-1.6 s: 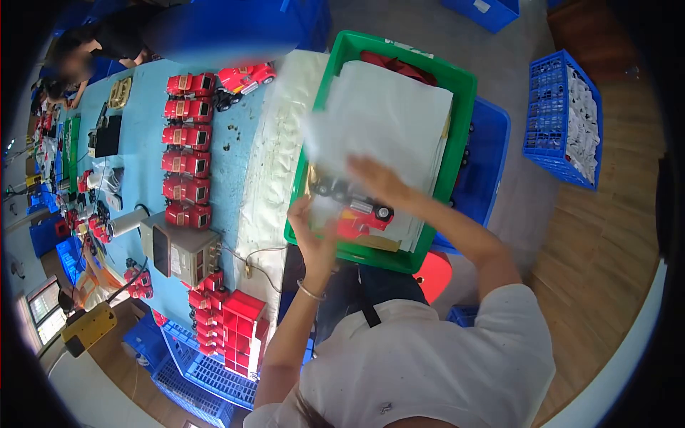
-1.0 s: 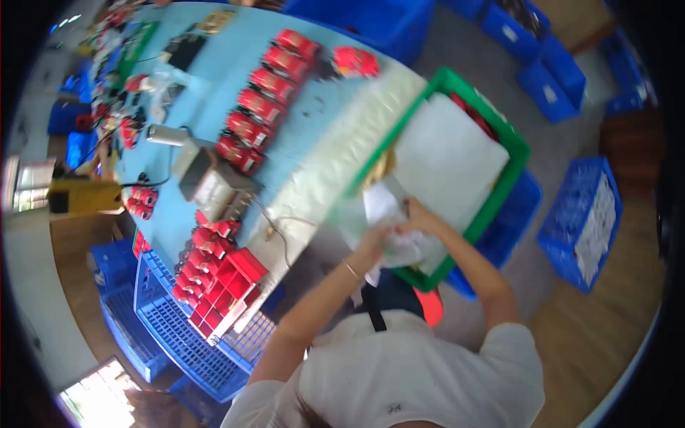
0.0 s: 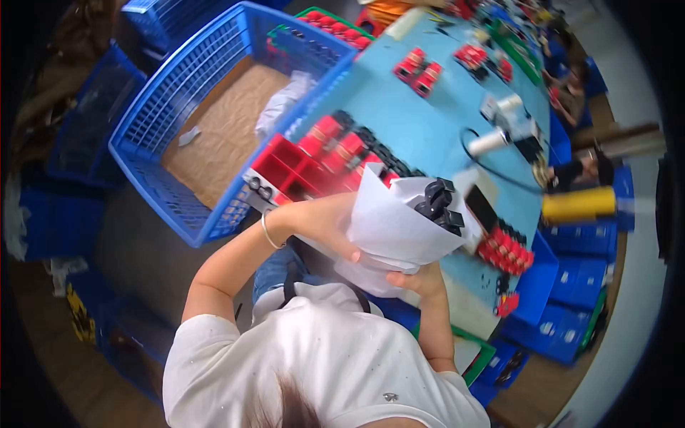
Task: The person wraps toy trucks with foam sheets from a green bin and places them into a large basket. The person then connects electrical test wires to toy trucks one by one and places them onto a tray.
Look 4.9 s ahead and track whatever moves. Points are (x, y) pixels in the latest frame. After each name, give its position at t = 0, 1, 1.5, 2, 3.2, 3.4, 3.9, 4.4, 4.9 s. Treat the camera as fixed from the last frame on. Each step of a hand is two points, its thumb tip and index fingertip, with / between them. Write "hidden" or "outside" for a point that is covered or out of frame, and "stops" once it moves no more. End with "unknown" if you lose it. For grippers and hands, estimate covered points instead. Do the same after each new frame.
white foam sheet: (396, 233) (278, 77) (282, 73) hidden hidden hidden hidden hidden hidden
red toy truck: (415, 223) (273, 81) (280, 75) hidden hidden hidden hidden hidden hidden
red toy truck: (479, 240) (479, 240) (479, 240) (479, 240) (474, 251) (457, 279) (457, 287) (446, 292) (420, 289)
red toy truck: (490, 245) (490, 245) (490, 245) (490, 245) (484, 256) (469, 285) (461, 301) (461, 294) (462, 295)
red toy truck: (496, 246) (496, 246) (496, 246) (496, 246) (487, 260) (471, 289) (462, 313) stops
red toy truck: (506, 251) (506, 251) (506, 251) (506, 251) (502, 269) (488, 297) (481, 318) stops
red toy truck: (516, 256) (516, 256) (516, 256) (516, 256) (514, 275) (501, 302) (495, 321) (489, 326) (489, 326)
red toy truck: (524, 259) (524, 259) (524, 259) (524, 259) (521, 278) (510, 304) (505, 314) stops
red toy truck: (506, 301) (506, 301) (506, 301) (506, 301) (527, 277) (518, 302) (516, 306) stops
left hand: (361, 263)/(390, 209) (275, 79)/(275, 82) (284, 80)/(281, 85) (440, 176)/(451, 154) (481, 252)/(477, 245) (464, 278)/(459, 269) (459, 291)/(459, 270) (442, 297)/(449, 276) (402, 302)/(435, 265)
right hand: (383, 280)/(395, 224) (392, 98)/(398, 87) (449, 244)/(456, 237) (497, 327)/(514, 329) (526, 277)/(534, 274) (516, 304)/(522, 301) (512, 312)/(524, 313) (460, 295)/(475, 299) (409, 315)/(428, 282)

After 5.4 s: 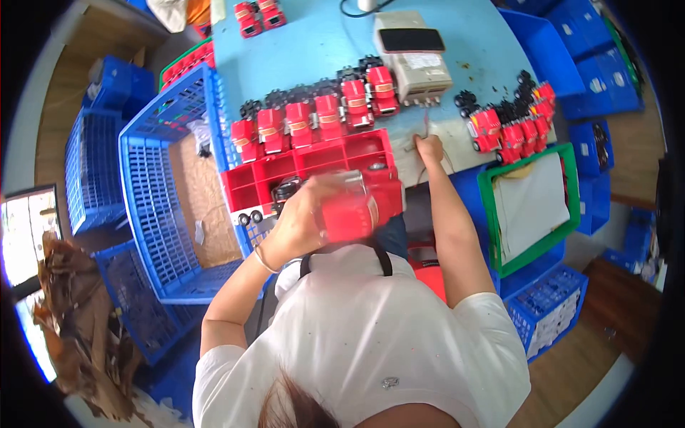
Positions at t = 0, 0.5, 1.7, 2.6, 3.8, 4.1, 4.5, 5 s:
red toy truck: (348, 205) (361, 154) (398, 142) (423, 172) (423, 165) stops
test wire with plug: (415, 142) (393, 173) (420, 186) hidden hidden hidden hidden hidden
left hand: (348, 221)/(341, 185) (314, 142)/(360, 152) (355, 141)/(374, 111) (401, 147)/(409, 139) (390, 145)/(383, 118) stops
right hand: (416, 134)/(426, 144) (401, 180)/(398, 154) (389, 262)/(381, 248) (401, 195)/(403, 194) (411, 189)/(405, 176) (417, 185)/(397, 153) stops

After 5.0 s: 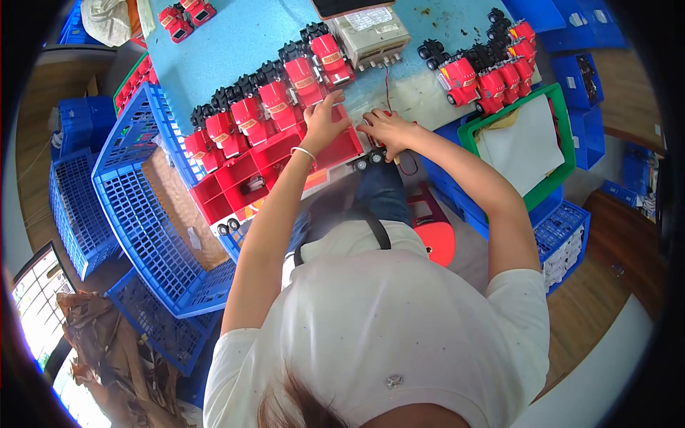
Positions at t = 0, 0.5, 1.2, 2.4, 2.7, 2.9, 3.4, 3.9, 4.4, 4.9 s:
red toy truck: (387, 136) (393, 137) (351, 123) (326, 191) (186, 148) (171, 151) (192, 145) (182, 156) stops
red toy truck: (454, 78) (454, 78) (454, 78) (454, 78) (454, 78) (454, 78) (465, 90) (315, 120) (324, 142) (318, 159)
test wire with plug: hidden hidden (364, 132) (309, 164) (404, 67) (406, 78) (413, 119) (420, 195) (337, 200) (380, 222)
red toy trailer with compartments: (276, 169) (275, 169) (259, 182) stops
left hand: (349, 122)/(340, 92) (349, 122)/(339, 92) (295, 169)/(340, 157) (267, 208)/(258, 166) (175, 176)/(154, 172) (170, 155)/(148, 157) (210, 139)/(180, 115) (293, 142)/(304, 121) (266, 164)/(325, 161) (267, 250)/(276, 156)
right hand: (392, 159)/(360, 127) (384, 164)/(376, 151) (374, 196)/(375, 194) (295, 227)/(290, 195) (400, 84)/(399, 73) (464, 70)/(473, 61) (468, 101)/(490, 94) (407, 222)/(416, 188) (326, 202)/(332, 190) (350, 247)/(348, 224)

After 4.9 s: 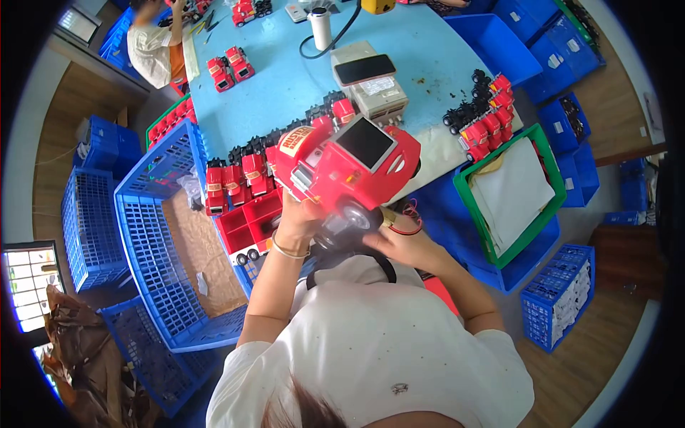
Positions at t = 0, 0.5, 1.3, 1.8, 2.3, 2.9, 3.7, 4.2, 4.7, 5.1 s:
red toy truck: (342, 171) (399, 163) (400, 187) (405, 183) (389, 127) (354, 144) (352, 124) (360, 171) (315, 88) (325, 89)
test wire with plug: (390, 217) hidden hidden hidden hidden (376, 150) (429, 138) (390, 149) (423, 145) (444, 142)
red toy trailer with compartments: (262, 219) (262, 219) (300, 206) (295, 207) (284, 212) stops
left hand: (311, 196)/(320, 150) (364, 148)/(368, 137) (364, 170)/(353, 145) (364, 170)/(352, 144) (370, 162)/(388, 162) (304, 192)/(358, 180) (352, 200)/(343, 159) (327, 141)/(338, 141) (316, 72)/(301, 75) (360, 28)/(353, 34)
right hand: (366, 240)/(364, 220) (382, 199)/(381, 195) (391, 207)/(386, 197) (396, 202)/(391, 194) (399, 166)/(380, 144) (380, 193)/(357, 165) (423, 149)/(415, 124) (377, 184)/(382, 147) (474, 123)/(483, 113) (469, 132)/(481, 120)

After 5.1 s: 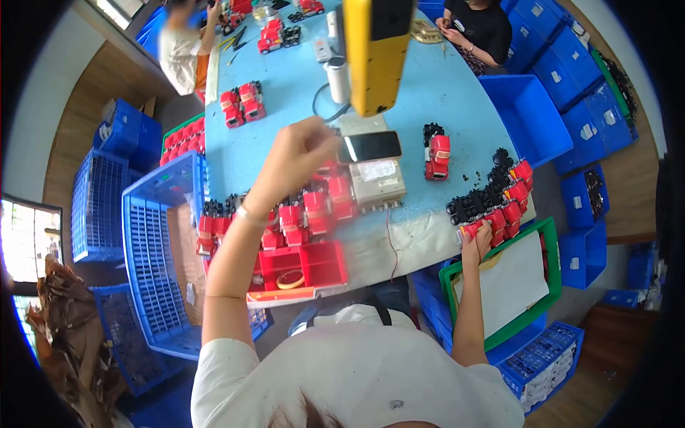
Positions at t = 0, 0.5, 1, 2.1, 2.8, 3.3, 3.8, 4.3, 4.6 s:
red toy truck: (471, 228) (427, 249) (310, 336) (289, 278) (361, 283) (369, 277) (374, 273) (394, 276) (372, 273)
test wire with plug: (413, 274) (442, 266) (343, 377) (287, 338) hidden hidden hidden hidden hidden
left hand: (336, 144)/(330, 148) outside (306, 339)/(296, 308) (248, 286)/(281, 271) (327, 252)/(352, 252) (344, 255)/(339, 229) (345, 254)/(338, 230) (346, 254)/(339, 231) (343, 303)/(354, 284)
right hand: (467, 231)/(484, 221) (419, 258)/(442, 253) (318, 368)/(335, 371) (286, 340)/(307, 326) (338, 301)/(337, 296) unknown

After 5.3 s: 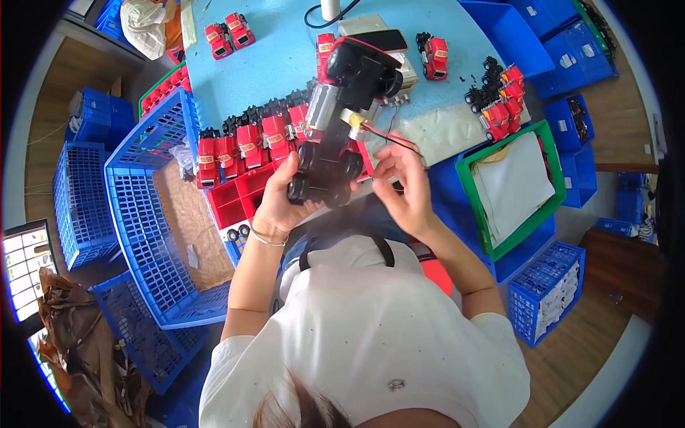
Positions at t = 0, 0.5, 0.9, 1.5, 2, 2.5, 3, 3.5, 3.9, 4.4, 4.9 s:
red toy truck: (342, 120) (363, 110) (335, 120) (304, 70) stops
red toy truck: (492, 118) (492, 118) (492, 118) (491, 108) (428, 129) (347, 133) (361, 135) (341, 132) (404, 152) (415, 171) (398, 165)
test wire with plug: (354, 120) (405, 135) (413, 105) (490, 152) (447, 127) (387, 144) (378, 159) (369, 184) hidden hidden hidden
red toy trailer with compartments: (262, 195) (262, 195) (262, 195) (262, 195) (262, 195) (262, 195) (262, 195) (262, 195) (262, 195) (302, 180) (306, 170)
left hand: (296, 156)/(339, 143) (354, 173)/(347, 128) (304, 100)/(303, 94) (311, 52)/(286, 52) (413, 136)/(432, 88) (309, 122)/(344, 137) (321, 128)/(363, 147) (300, 157)/(320, 122) (372, 125)/(384, 126) (367, 152)/(359, 121) (371, 152)/(357, 117)
right hand: (373, 180)/(375, 151) (387, 145)/(385, 125) (408, 124)/(420, 107) (492, 115)/(507, 108) (435, 135)/(454, 119) (379, 154)/(384, 132) (369, 163)/(380, 145) (362, 227)/(358, 207) (384, 176)/(378, 167) (399, 191)/(396, 181) (390, 186)/(382, 174)

